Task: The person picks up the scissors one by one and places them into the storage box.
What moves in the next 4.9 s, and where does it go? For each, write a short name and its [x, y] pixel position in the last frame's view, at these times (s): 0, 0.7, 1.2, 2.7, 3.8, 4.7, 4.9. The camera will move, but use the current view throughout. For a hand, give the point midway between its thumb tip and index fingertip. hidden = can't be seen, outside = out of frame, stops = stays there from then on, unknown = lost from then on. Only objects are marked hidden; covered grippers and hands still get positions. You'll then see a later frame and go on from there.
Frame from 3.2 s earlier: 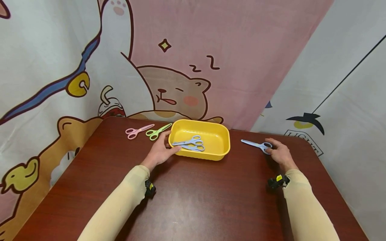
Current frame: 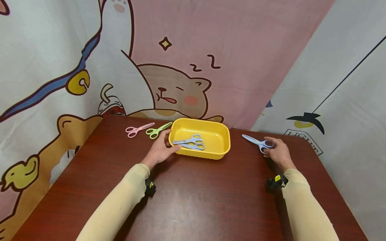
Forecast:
light blue scissors: [259, 143] [257, 142] [255, 142] [252, 138] [250, 135] stops
right hand: [269, 145] [268, 145] [267, 145] [264, 141] [262, 137] stops

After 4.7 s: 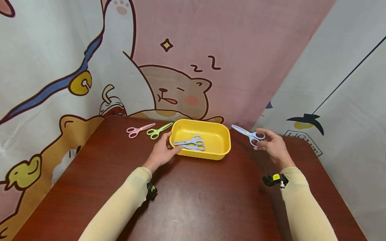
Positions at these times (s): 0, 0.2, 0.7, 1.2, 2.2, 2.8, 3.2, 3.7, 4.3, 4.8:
light blue scissors: [250, 135] [250, 134] [245, 134] [244, 134] [240, 131] [238, 130] [233, 129] [228, 128] [222, 128] [216, 128]
right hand: [261, 137] [260, 137] [256, 137] [255, 136] [252, 133] [248, 132] [244, 131] [239, 131] [232, 129] [228, 129]

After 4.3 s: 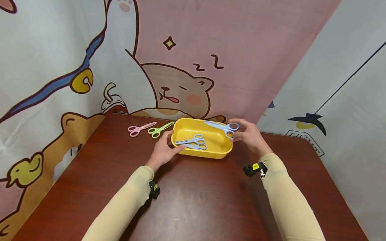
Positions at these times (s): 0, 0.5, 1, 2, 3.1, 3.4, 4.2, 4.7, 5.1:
light blue scissors: [224, 127] [218, 127] [214, 127] [209, 124] [205, 123] [204, 123] [200, 125] [198, 127] [197, 128]
right hand: [234, 129] [230, 128] [225, 128] [220, 125] [216, 123] [215, 123] [211, 124] [209, 125] [208, 126]

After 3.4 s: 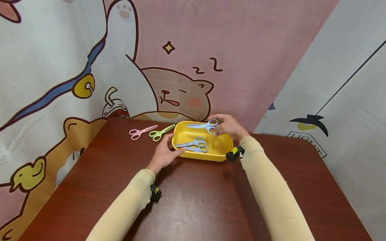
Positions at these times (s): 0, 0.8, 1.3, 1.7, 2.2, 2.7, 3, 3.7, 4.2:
light blue scissors: [204, 126] [200, 128] [198, 130] [198, 131] [197, 133] [196, 135] [196, 135] stops
right hand: [215, 126] [211, 126] [209, 128] [208, 129] [208, 130] [207, 132] stops

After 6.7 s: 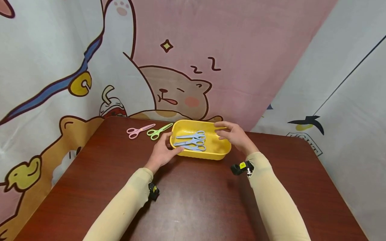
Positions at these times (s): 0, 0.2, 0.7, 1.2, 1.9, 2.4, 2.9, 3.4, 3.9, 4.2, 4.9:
right hand: [220, 129] [223, 130] [232, 132] [237, 135] [238, 140] [235, 143] [234, 142] stops

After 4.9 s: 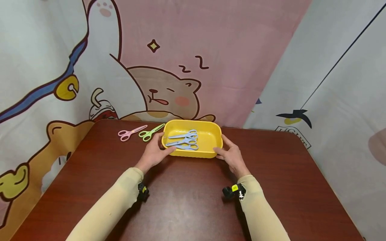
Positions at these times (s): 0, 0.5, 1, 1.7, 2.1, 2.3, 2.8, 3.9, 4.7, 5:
left hand: [173, 141] [173, 141] [173, 140] [169, 137] [163, 136] [161, 136] [157, 135] [152, 132] stops

